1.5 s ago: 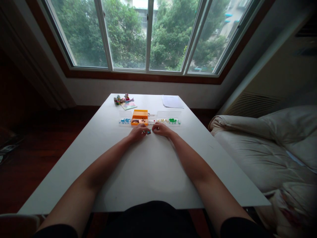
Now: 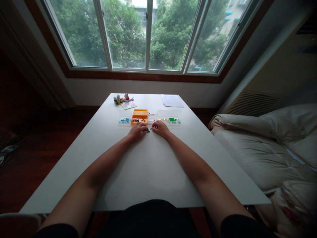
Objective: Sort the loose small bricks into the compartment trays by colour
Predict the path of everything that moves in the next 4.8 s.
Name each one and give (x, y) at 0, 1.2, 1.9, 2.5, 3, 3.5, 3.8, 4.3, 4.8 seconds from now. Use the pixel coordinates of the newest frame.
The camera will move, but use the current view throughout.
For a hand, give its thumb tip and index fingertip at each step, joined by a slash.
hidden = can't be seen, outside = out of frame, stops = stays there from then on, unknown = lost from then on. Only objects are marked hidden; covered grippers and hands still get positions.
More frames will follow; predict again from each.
left hand: (147, 131)/(149, 130) (145, 129)/(146, 130) (148, 131)/(151, 130) (148, 131)/(151, 131) (146, 127)/(149, 126) (127, 118)/(128, 118) (130, 120)/(131, 118) (139, 126)/(142, 126) (141, 131)/(144, 131)

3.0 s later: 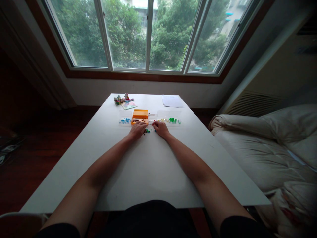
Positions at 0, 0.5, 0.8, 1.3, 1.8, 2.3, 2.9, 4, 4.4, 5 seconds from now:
left hand: (146, 127)/(149, 127) (127, 119)/(129, 118) (130, 120)/(131, 118) (140, 126)/(142, 126) (141, 131)/(144, 131) (142, 132)/(146, 131) (145, 133)/(147, 132) (144, 127)/(145, 128) (142, 126)/(142, 128) (137, 120)/(138, 121)

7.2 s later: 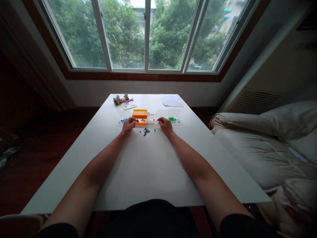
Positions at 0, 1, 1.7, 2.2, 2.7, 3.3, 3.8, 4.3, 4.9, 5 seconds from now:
small dark red brick: (140, 132) (140, 131) (135, 119) hidden hidden hidden hidden hidden hidden hidden
small green brick: hidden hidden hidden (148, 129) (148, 129) (151, 127) (172, 117) hidden hidden hidden
left hand: (136, 122)/(136, 121) (140, 131)/(141, 131) (135, 120)/(135, 118) (140, 127)/(142, 126) (141, 128)/(143, 128) (142, 131)/(144, 130) (141, 131)/(144, 130) (141, 130)/(143, 130) (146, 127)/(145, 127) (146, 127)/(145, 127)
right hand: (161, 122)/(158, 121) (160, 122)/(157, 121) (160, 122)/(158, 121) (150, 128)/(145, 128) (149, 129)/(148, 129) (152, 127)/(151, 127) (173, 117)/(173, 115) (162, 120)/(160, 119) (147, 127)/(147, 128) (147, 127)/(147, 128)

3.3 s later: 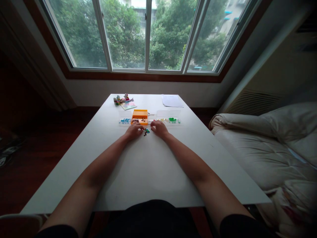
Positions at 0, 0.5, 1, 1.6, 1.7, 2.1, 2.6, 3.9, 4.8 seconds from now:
small green brick: (151, 127) (172, 117) hidden hidden hidden hidden hidden hidden hidden
left hand: (142, 131)/(144, 130) (142, 131)/(144, 131) (142, 130)/(143, 131) (146, 127)/(145, 127) (146, 127)/(145, 127) (144, 129)/(146, 128) (145, 131)/(148, 131) (139, 124)/(141, 123) (135, 121)/(137, 119)
right hand: (153, 127)/(152, 127) (173, 118)/(173, 115) (163, 120)/(161, 119) (148, 127)/(147, 128) (147, 128)/(147, 128) (161, 119)/(162, 118) (177, 116)/(178, 115) (163, 120)/(162, 119) (162, 121)/(160, 120)

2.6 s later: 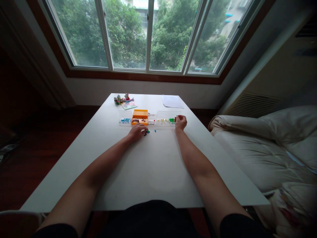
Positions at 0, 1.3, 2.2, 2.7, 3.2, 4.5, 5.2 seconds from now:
left hand: (145, 131)/(148, 131) (139, 124)/(141, 123) (135, 121)/(137, 119) (143, 130)/(148, 129) (141, 129)/(142, 129) (130, 120)/(131, 118) (138, 125)/(140, 124)
right hand: (177, 117)/(178, 116) (164, 121)/(162, 119) (163, 121)/(161, 120) (162, 122)/(160, 120) (162, 122)/(160, 121) (151, 129)/(149, 130) (150, 130)/(149, 131)

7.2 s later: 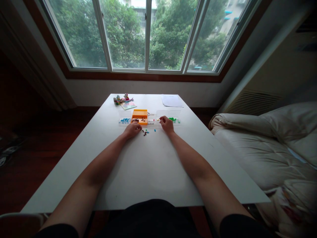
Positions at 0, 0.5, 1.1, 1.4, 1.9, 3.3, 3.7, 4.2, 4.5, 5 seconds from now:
left hand: (139, 129)/(142, 130) (142, 131)/(145, 130) (143, 132)/(144, 132) (142, 130)/(144, 130) (138, 122)/(140, 121) (142, 131)/(143, 131) (140, 127)/(141, 126) (139, 122)/(139, 122) (138, 122)/(140, 119) (138, 128)/(140, 128)

